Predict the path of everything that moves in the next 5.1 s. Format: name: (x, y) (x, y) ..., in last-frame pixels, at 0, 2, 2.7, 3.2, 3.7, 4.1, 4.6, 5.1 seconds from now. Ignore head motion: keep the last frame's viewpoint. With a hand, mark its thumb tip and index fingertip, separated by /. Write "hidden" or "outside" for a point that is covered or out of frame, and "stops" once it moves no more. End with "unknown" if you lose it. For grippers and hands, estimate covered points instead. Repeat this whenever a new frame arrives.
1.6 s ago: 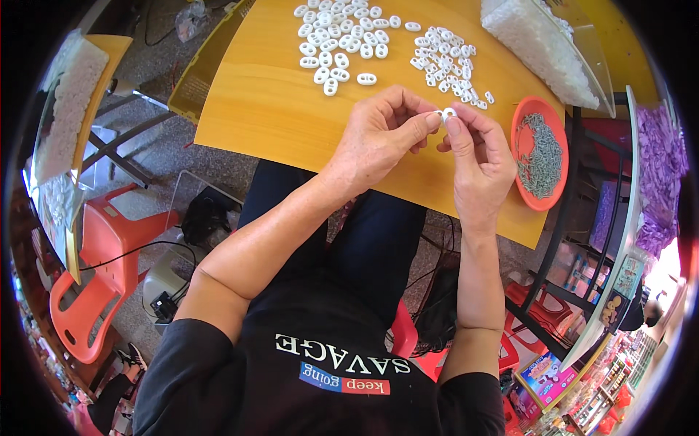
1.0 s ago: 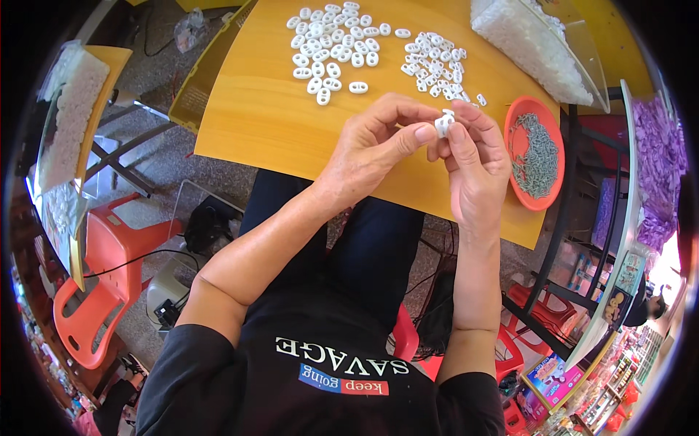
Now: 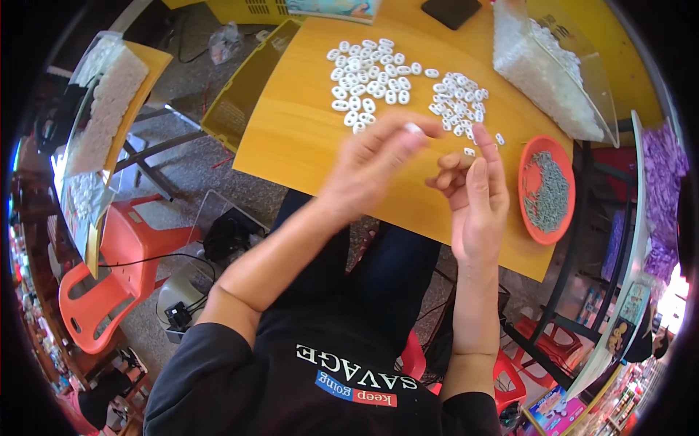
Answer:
small white plastic insert: hidden (473, 160) (463, 180) (463, 179) (464, 176) (464, 176) (465, 168) (466, 168)
left hand: (416, 135)/(434, 127) (459, 172)/(468, 164) (461, 182)/(458, 175) (461, 181)/(458, 176) (462, 177)/(457, 172) (461, 177)/(457, 172) (462, 169)/(459, 166) (465, 168)/(462, 166)
right hand: (476, 164)/(473, 128) (473, 171)/(468, 169) (536, 183)/(537, 181) (529, 178)/(532, 179) (539, 181)/(541, 180) (531, 178)/(534, 176) (546, 175)/(545, 167) (486, 170)/(480, 161)

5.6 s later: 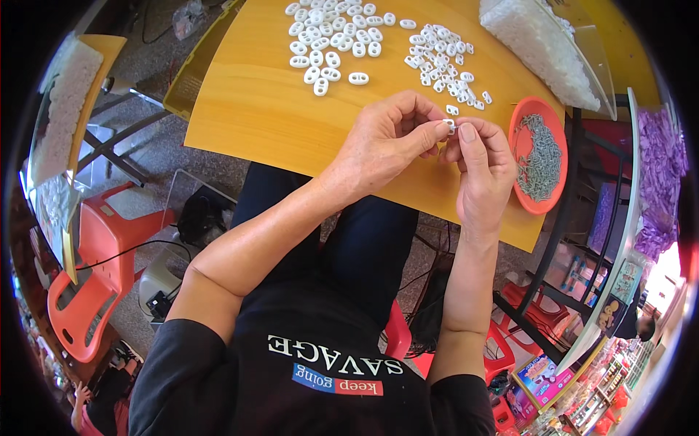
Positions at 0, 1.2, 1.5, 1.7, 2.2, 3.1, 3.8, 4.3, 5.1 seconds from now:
small white plastic insert: (449, 126) (446, 127) (443, 118) (445, 113) (449, 127) (441, 125) (445, 132) (438, 119) (443, 118)
small metal spring: hidden hidden hidden (452, 119) (455, 132) (452, 128) (450, 137) (449, 121) hidden
right hand: (468, 130)/(460, 121) (457, 130)/(461, 133) (454, 125)/(457, 128) (460, 125)/(466, 119) (459, 125)/(467, 126) (476, 132)/(481, 124) (457, 141)/(458, 141) (494, 92)/(495, 87) (465, 108)/(453, 108)

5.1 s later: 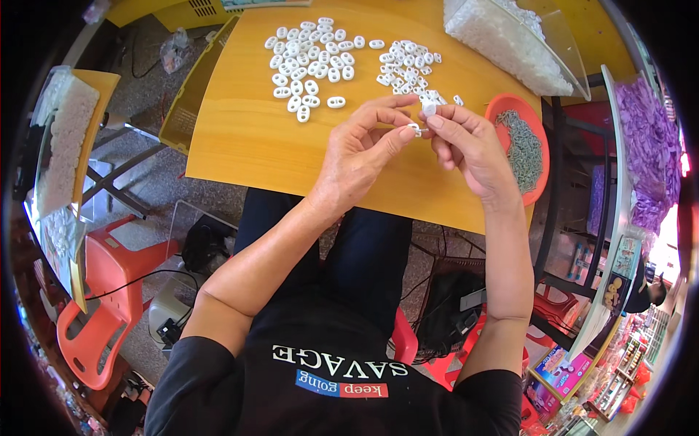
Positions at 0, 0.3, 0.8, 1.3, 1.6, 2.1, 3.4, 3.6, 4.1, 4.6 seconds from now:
small white plastic insert: (415, 129) (413, 128) (386, 100) (396, 110) (398, 112) (419, 135) (414, 128) (415, 128) (418, 131) (417, 134)
white oval plastic cord-lock shell: (428, 108) (420, 131) (402, 197) (402, 197) (418, 164) (449, 130) (423, 126) (424, 127) (456, 119) (425, 135)
left hand: (410, 131)/(412, 126) (410, 132)/(412, 127) (381, 104)/(383, 96) (389, 112)/(391, 106) (391, 113)/(392, 110) (413, 134)/(413, 131) (412, 132)/(410, 133) (412, 130)/(411, 133) (417, 132)/(413, 133) (416, 136)/(415, 134)
right hand: (436, 116)/(426, 118) (422, 134)/(410, 132) (393, 181)/(403, 170) (436, 146)/(442, 137) (422, 171)/(423, 156) (463, 123)/(448, 117) (429, 137)/(431, 118) (429, 138)/(432, 119) (458, 129)/(454, 113) (429, 138)/(425, 123)

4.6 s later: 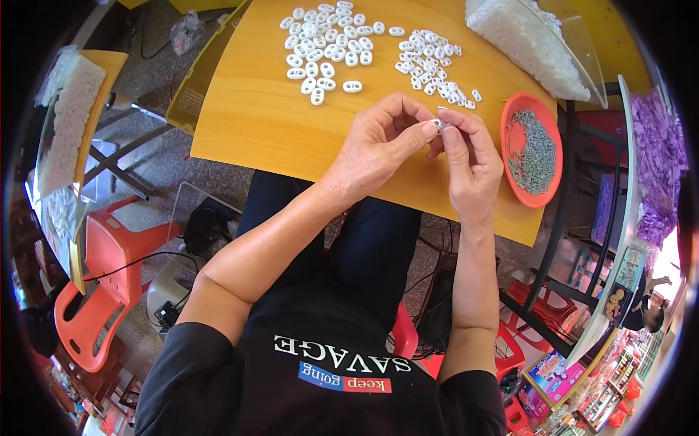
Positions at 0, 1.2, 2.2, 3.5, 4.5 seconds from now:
yellow plastic crate: (200, 74) (200, 74) (200, 74) (200, 74) (215, 96)
left hand: (436, 126)/(434, 124) (430, 123)/(426, 128) (448, 150)/(467, 145) (224, 120)/(227, 115) (230, 167)/(233, 162)
right hand: (447, 130)/(444, 114) (446, 130)/(447, 115) (454, 142)/(471, 93) (441, 128)/(437, 110) (440, 128)/(432, 113)

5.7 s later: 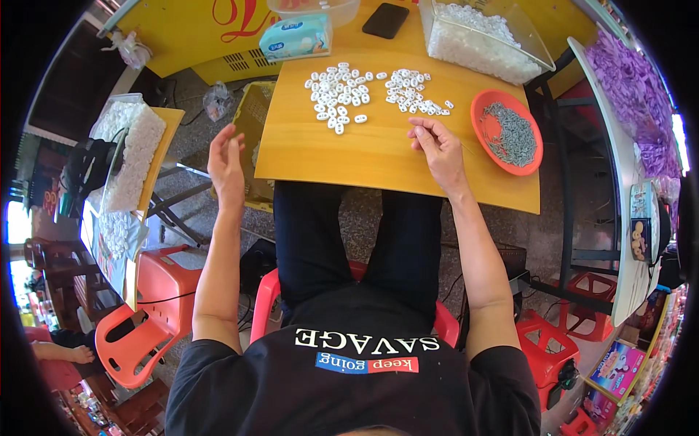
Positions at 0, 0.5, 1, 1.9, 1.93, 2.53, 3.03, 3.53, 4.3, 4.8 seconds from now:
left hand: (235, 140)/(233, 127) (355, 88)/(359, 82) (381, 78)/(378, 73) (405, 137)/(411, 133) (405, 137)/(411, 133) (405, 137)/(412, 134) (400, 131)/(401, 126) stops
right hand: (419, 130)/(412, 122) (417, 130)/(410, 122) (416, 132)/(409, 126) (398, 95)/(395, 90) (397, 97)/(394, 93) (393, 103)/(394, 100) (412, 123)/(409, 121) (407, 131)/(404, 123) (501, 141)/(503, 139) (489, 137)/(491, 134)

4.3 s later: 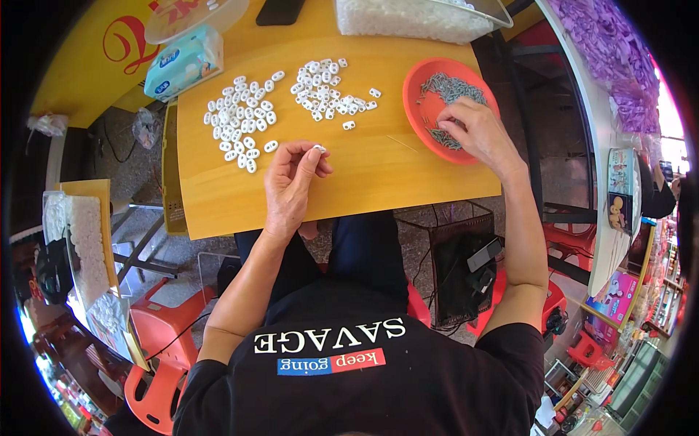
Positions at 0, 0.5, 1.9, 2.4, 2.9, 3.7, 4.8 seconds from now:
right hand: (447, 124)/(450, 120) (432, 119)/(434, 115) (340, 130)/(333, 130) (341, 130)/(334, 131) (339, 135)/(340, 136) stops

